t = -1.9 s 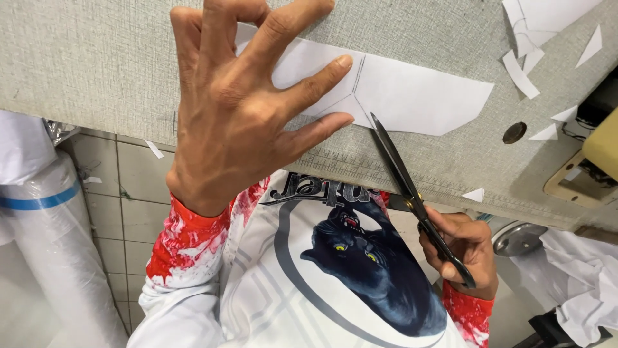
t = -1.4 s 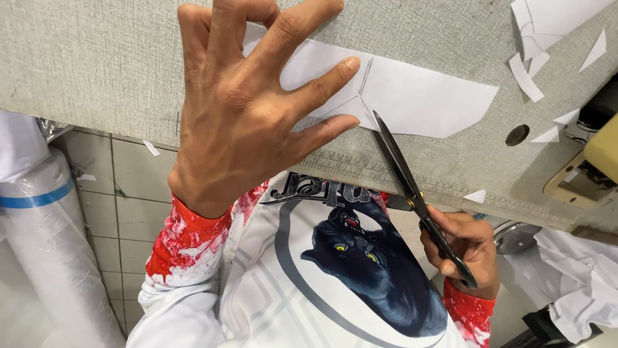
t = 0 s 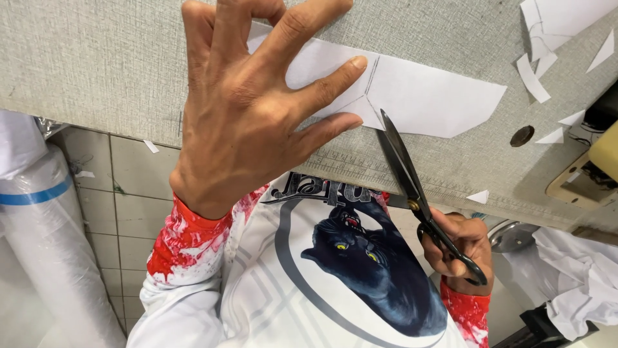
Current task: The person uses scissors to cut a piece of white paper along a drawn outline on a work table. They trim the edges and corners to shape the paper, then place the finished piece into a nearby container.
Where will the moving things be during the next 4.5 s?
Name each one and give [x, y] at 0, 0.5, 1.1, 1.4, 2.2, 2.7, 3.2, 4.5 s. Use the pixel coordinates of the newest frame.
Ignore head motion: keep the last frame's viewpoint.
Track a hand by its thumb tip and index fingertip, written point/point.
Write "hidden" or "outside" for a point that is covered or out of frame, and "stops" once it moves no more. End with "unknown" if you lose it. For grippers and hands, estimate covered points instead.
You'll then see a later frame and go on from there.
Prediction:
left hand: [380, 117]/[352, 66] [381, 132]/[354, 69] [372, 125]/[352, 72] [379, 125]/[352, 70] [385, 119]/[355, 66] [384, 124]/[355, 66] [382, 122]/[356, 67] [383, 119]/[359, 69]
right hand: [453, 268]/[433, 212] [448, 271]/[430, 212] [444, 273]/[432, 215] [442, 271]/[432, 211] [445, 272]/[435, 211] [442, 272]/[436, 212] [443, 277]/[437, 215] [448, 274]/[445, 212]

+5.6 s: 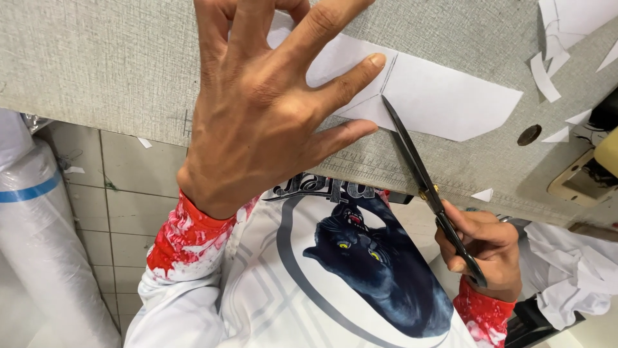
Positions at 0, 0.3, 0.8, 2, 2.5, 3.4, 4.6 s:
black tailor's scissors: [430, 194] [429, 193] [427, 192] [420, 191] [415, 192] [415, 190] [417, 182]
left hand: [394, 110]/[373, 61] [391, 112]/[374, 61] [389, 114]/[372, 62] [409, 122]/[385, 72] [406, 117]/[387, 68] [404, 113]/[384, 66] [406, 117]/[390, 65]
right hand: [449, 268]/[450, 203] [452, 268]/[449, 202] [446, 265]/[448, 203] [432, 265]/[438, 202] [425, 263]/[428, 201] [419, 262]/[430, 201] [425, 259]/[434, 197]

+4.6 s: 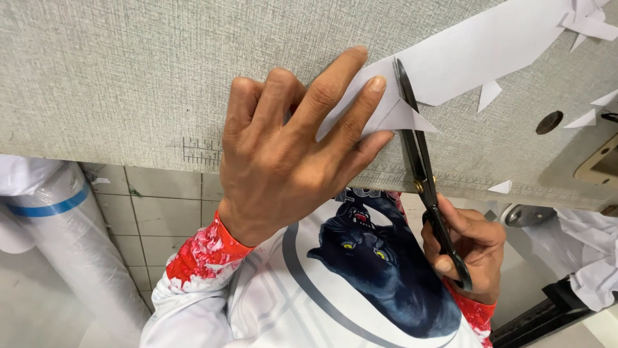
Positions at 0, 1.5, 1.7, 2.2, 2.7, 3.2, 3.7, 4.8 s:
black tailor's scissors: [425, 184] [456, 200] [454, 197] [451, 198] [443, 211] [424, 184] [427, 180] [425, 177]
white paper pattern piece: [377, 104] [358, 127] [300, 92] [346, 111] [376, 123] [368, 123] stops
left hand: [401, 132]/[379, 80] [318, 153]/[373, 135] [317, 98]/[301, 37] [325, 141]/[353, 103] [373, 169]/[377, 116] [377, 184]/[364, 117] [373, 188]/[363, 109] [375, 186]/[364, 106]
right hand: [437, 263]/[445, 198] [459, 274]/[470, 211] [456, 271]/[468, 212] [460, 275]/[467, 211] [490, 299]/[454, 219] [451, 266]/[442, 193] [435, 265]/[443, 191] [433, 264]/[443, 195]

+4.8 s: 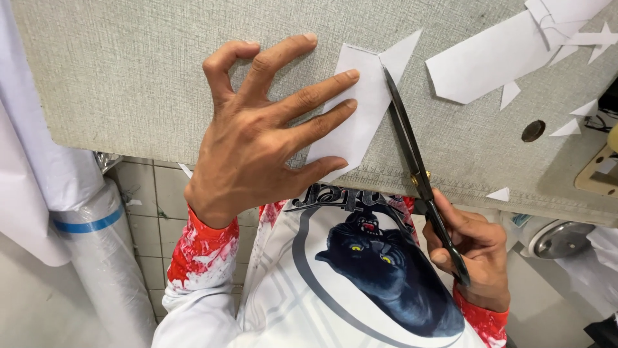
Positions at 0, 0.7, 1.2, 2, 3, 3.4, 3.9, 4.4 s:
white paper pattern piece: [351, 114] [352, 111] [352, 113] [343, 123] stops
left hand: [362, 162]/[353, 105] [360, 161]/[351, 105] [359, 160]/[352, 107] [338, 142]/[348, 128] [331, 138]/[346, 126] [332, 137]/[348, 124] [334, 134]/[348, 123] [339, 136]/[350, 125]
right hand: [431, 257]/[439, 194] [432, 255]/[439, 191] [429, 250]/[437, 186] [451, 259]/[445, 195] [441, 258]/[447, 196] [439, 257]/[448, 197] [439, 258]/[448, 196] [432, 254]/[444, 193]

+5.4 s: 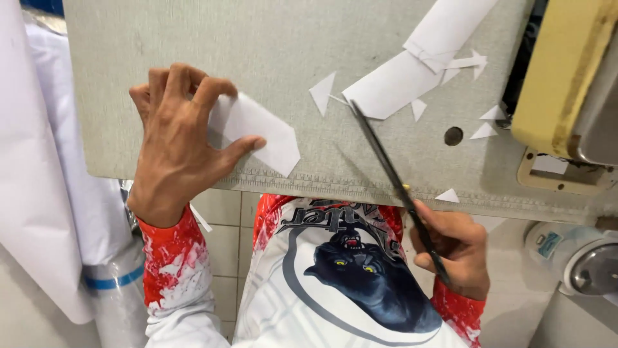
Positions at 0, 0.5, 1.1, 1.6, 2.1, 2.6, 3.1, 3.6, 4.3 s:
black tailor's scissors: [401, 189] [481, 155] [469, 147] [459, 145] [463, 145] [484, 117] [457, 82] [460, 103] [460, 103]
white paper pattern piece: [256, 130] [361, 170] [274, 163] [271, 149] [210, 153] [321, 127] [254, 95] outside outside
white paper pattern piece: [389, 85] [389, 85] [389, 85] [389, 85] [389, 85] [357, 81] [261, 84] outside outside
triangular white paper scrap: [323, 93] [307, 86] [289, 77] [290, 75] [143, 75] stops
left hand: [266, 141]/[235, 95] [365, 172]/[358, 153] [280, 170]/[277, 131] [273, 157]/[278, 104] [239, 182]/[242, 129] [333, 89]/[386, 70] [236, 60]/[254, 30] outside outside
right hand: [412, 259]/[418, 202] [458, 224]/[492, 175] [453, 219]/[481, 169] [446, 217]/[475, 167] [447, 214]/[478, 166] [448, 177]/[482, 148] [439, 151]/[459, 117] [304, 181]/[342, 104] outside

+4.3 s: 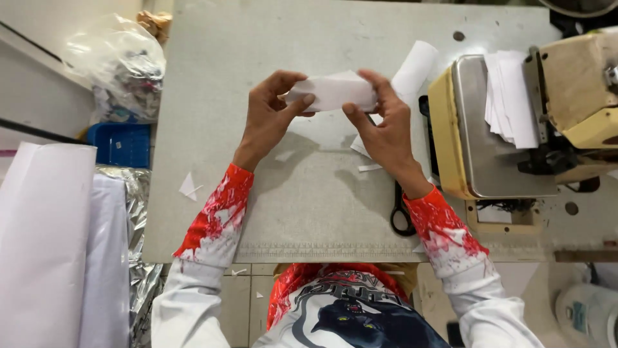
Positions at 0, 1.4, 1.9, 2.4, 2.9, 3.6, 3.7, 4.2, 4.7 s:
white paper pattern piece: [330, 93] [353, 105] [351, 105] [351, 104] [351, 104] [350, 109] [381, 103] [515, 111] [517, 107]
white paper pattern piece: [334, 87] [355, 100] [354, 100] [354, 101] [353, 101] [355, 110] [387, 103] [519, 112] [520, 108]
left hand: [314, 95]/[308, 79] [316, 106]/[314, 89] [315, 101]/[316, 87] [315, 100]/[317, 87] [315, 100]/[316, 88] [329, 82]/[332, 71] [364, 77]/[369, 64] [521, 70]/[534, 74] [547, 60]/[545, 57]
right hand: [347, 101]/[370, 68] [386, 100]/[395, 90] [382, 102]/[394, 90] [382, 105]/[394, 91] [381, 105]/[394, 91] [390, 130]/[389, 126] [415, 143]/[419, 137] [511, 147]/[545, 140] [529, 147]/[547, 139]

